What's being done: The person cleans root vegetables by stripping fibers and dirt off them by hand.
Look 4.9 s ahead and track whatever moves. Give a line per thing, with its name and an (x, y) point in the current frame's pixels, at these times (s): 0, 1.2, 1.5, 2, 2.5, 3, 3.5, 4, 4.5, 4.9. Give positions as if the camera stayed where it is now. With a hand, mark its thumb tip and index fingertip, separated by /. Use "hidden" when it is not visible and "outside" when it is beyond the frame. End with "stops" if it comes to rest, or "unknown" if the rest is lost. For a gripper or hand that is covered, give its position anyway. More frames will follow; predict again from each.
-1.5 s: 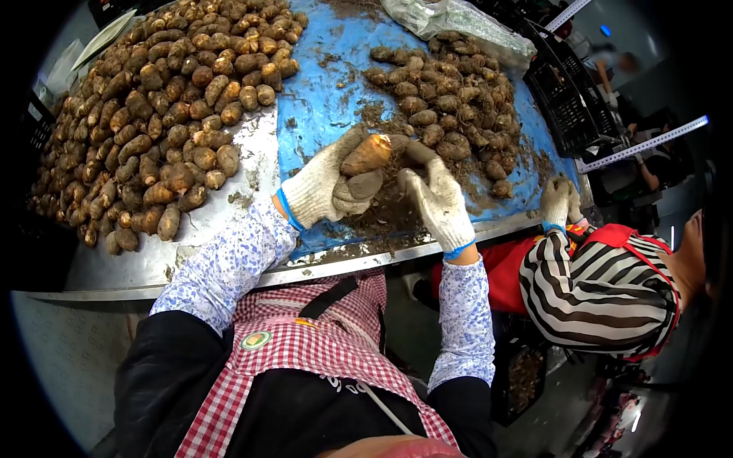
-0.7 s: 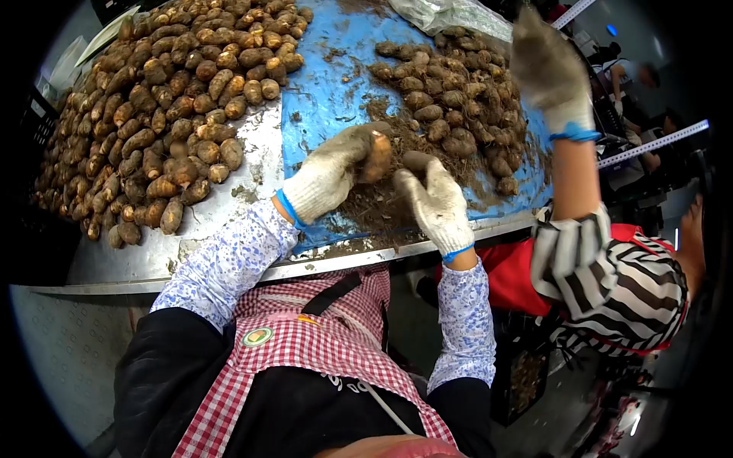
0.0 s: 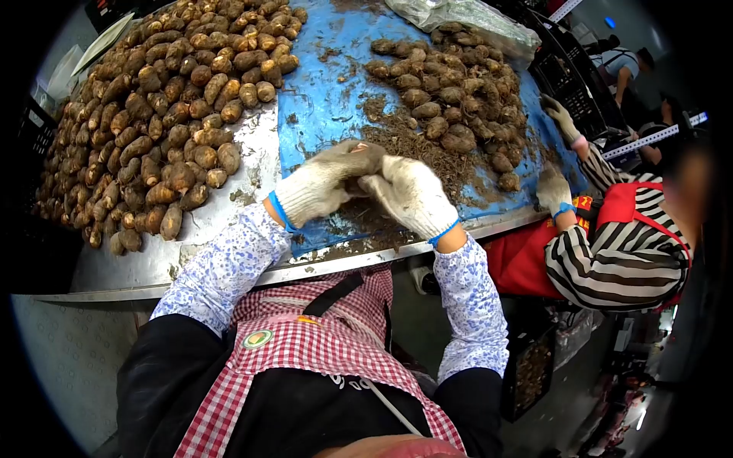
tapered brown taro root: (362, 155) (392, 161) (399, 163) (402, 154) (406, 145) (377, 145) (376, 151) (380, 153) (370, 145) (362, 139)
left hand: (362, 149)/(375, 148) (407, 139)/(407, 132) (406, 145)/(411, 131) (405, 136)/(405, 114) (391, 108)/(409, 120) (369, 118)/(387, 142) (365, 115)/(390, 143) (374, 123)/(397, 141) (370, 145)/(384, 132) (337, 121)/(366, 118)
right hand: (370, 177)/(387, 175) (413, 141)/(412, 128) (410, 148)/(399, 154) (405, 146)/(387, 147) (420, 153)/(415, 140) (422, 154)/(426, 133) (414, 143)/(420, 142) (387, 163)/(385, 149) (382, 159)/(395, 166) (407, 156)/(411, 158)

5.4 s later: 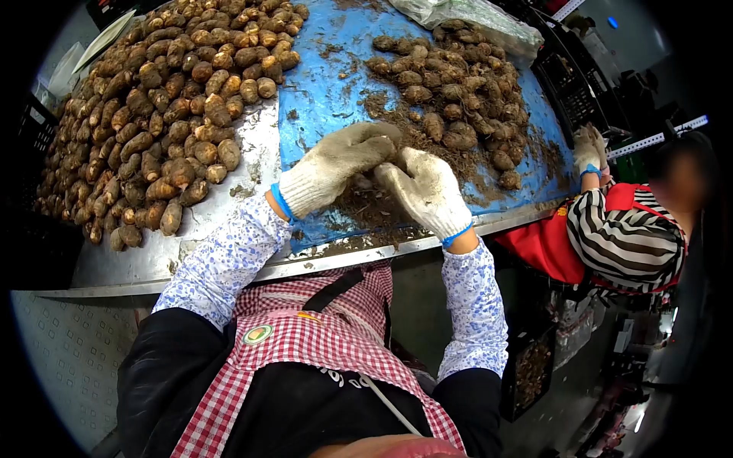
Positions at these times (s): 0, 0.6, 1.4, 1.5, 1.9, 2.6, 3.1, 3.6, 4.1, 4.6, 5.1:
tapered brown taro root: (371, 138) (384, 143) (375, 162) (382, 156) (384, 151) (388, 150) (362, 157) hidden hidden hidden hidden
oval brown taro root: (433, 126) (433, 126) (433, 126) (433, 126) (433, 126) (433, 126) (433, 126) (417, 95) (386, 149) (380, 157) (384, 157)
left hand: (388, 146)/(398, 135) (370, 148)/(386, 117) (368, 126)/(387, 138) (362, 124)/(391, 145) (368, 141)/(364, 115) (379, 148)/(382, 132) (354, 156)/(358, 131) (299, 63)/(311, 59) (383, 107)/(396, 139) (379, 116)/(392, 133) (403, 140)/(407, 115)
right hand: (380, 168)/(394, 169) (425, 159)/(425, 154) (381, 174)/(392, 155) (390, 167)/(402, 145) (393, 155)/(400, 136) (417, 142)/(412, 133) (401, 144)/(418, 152) (414, 111)/(427, 110) (389, 152)/(400, 128) (388, 154)/(397, 138) (411, 141)/(394, 136)

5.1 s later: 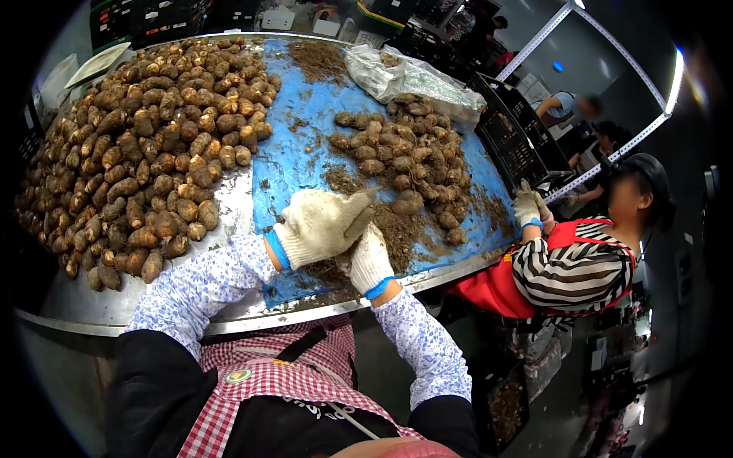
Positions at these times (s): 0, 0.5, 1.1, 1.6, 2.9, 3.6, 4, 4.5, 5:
oval brown taro root: (348, 223) (349, 223) (345, 207) (354, 214) (361, 225) (356, 225) (363, 221) (349, 204) (354, 215)
left hand: (363, 209)/(367, 189) (344, 191)/(346, 182) (329, 180)/(350, 185) (338, 193)/(352, 190) (355, 222)/(359, 217) (350, 218)/(353, 201) (338, 201)/(355, 212) (339, 202)/(340, 188) (336, 201)/(348, 205)
right hand: (369, 209)/(354, 206) (351, 203)/(343, 195) (346, 224)/(343, 221) (365, 222)/(368, 201) (355, 240)/(368, 206) (352, 233)/(364, 207) (365, 232)/(370, 214) (394, 209)/(379, 210) (351, 229)/(367, 202)

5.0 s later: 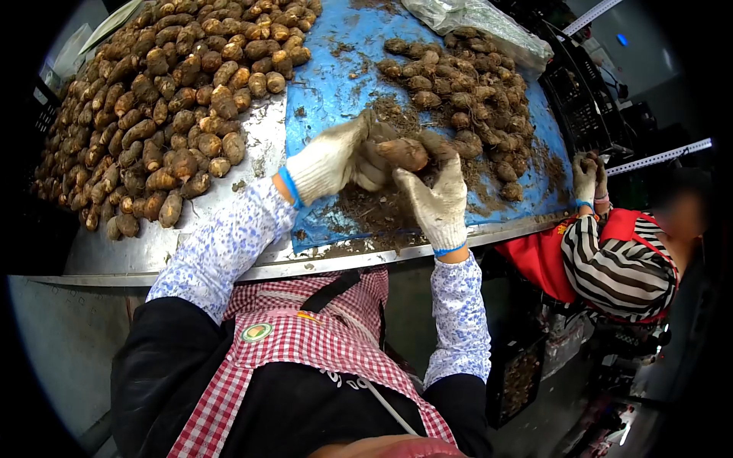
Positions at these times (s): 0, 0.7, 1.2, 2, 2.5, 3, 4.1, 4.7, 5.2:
oval brown taro root: (403, 155) (399, 165) (295, 58) hidden hidden hidden hidden hidden hidden
hairy elongated taro root: (466, 147) hidden hidden (433, 139) (405, 161) (392, 144) (394, 131) (397, 131) (393, 135)
left hand: (382, 135)/(396, 141) (388, 160)/(395, 140) (266, 68)/(296, 65) (426, 137)/(429, 128) (405, 139)/(404, 157) (377, 149)/(387, 139) (371, 122)/(391, 133) (374, 121)/(391, 120) (374, 128)/(385, 126)
right hand: (398, 171)/(420, 140) (434, 136)/(435, 138) (443, 157)/(455, 171) (428, 161)/(423, 158) (416, 153)/(419, 148) (415, 130)/(417, 137) (426, 149)/(431, 154) (407, 155)/(419, 159) (400, 152)/(398, 153)

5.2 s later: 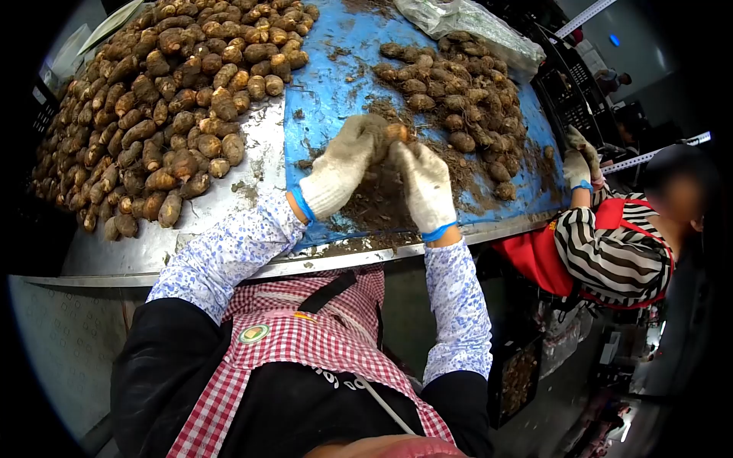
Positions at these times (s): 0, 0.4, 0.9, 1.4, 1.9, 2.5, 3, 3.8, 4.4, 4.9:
hairy elongated taro root: (391, 135) (393, 143) (410, 153) (407, 152) (413, 158) (412, 156) (406, 151) (416, 146) (406, 148) (399, 150)
left hand: (371, 129)/(382, 126) (373, 131)/(394, 138) (402, 147)/(394, 135) (390, 131)/(399, 144) (398, 151)/(406, 127) (398, 142)/(393, 131) (389, 150)/(403, 148) (384, 146)/(385, 142) (387, 162)/(392, 140) (385, 162)/(391, 131)
right hand: (397, 151)/(395, 152) (416, 155)/(421, 132) (406, 165)/(419, 144) (406, 169)/(427, 145) (447, 140)/(428, 147) (395, 165)/(410, 149) (410, 163)/(426, 144) (399, 154)/(407, 142) (401, 154)/(408, 144) (393, 166)/(403, 148)

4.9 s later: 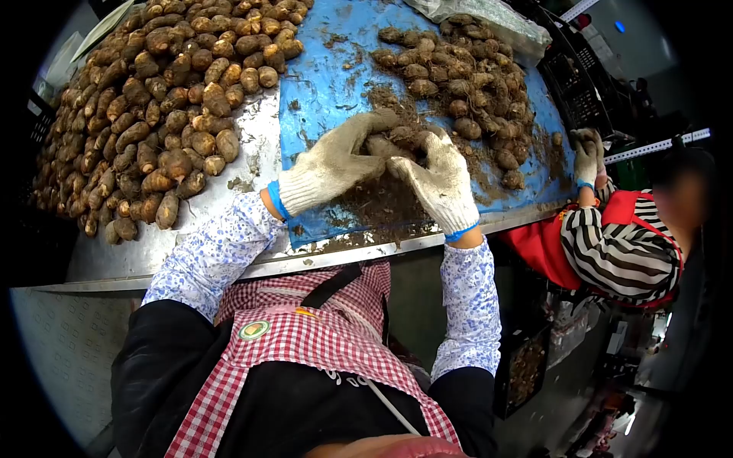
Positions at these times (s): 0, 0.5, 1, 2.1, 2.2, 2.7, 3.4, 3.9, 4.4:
hairy elongated taro root: (399, 141) (386, 157) (391, 160) (401, 159) (398, 164) (393, 162) (405, 150) (291, 49) hidden
left hand: (383, 154)/(390, 120) (380, 165)/(388, 115) (385, 175)/(391, 120) (379, 153)/(385, 136) (375, 141)/(383, 131) (371, 146)/(388, 137) (360, 136)/(364, 112) (273, 46)/(300, 36) (342, 55)/(347, 51)
right hand: (393, 157)/(403, 138) (440, 122)/(451, 128) (418, 133)/(434, 139) (397, 173)/(416, 145) (400, 175)/(418, 149) (396, 178)/(411, 151) (425, 165)/(421, 149) (443, 122)/(447, 113) (417, 84)/(426, 70)

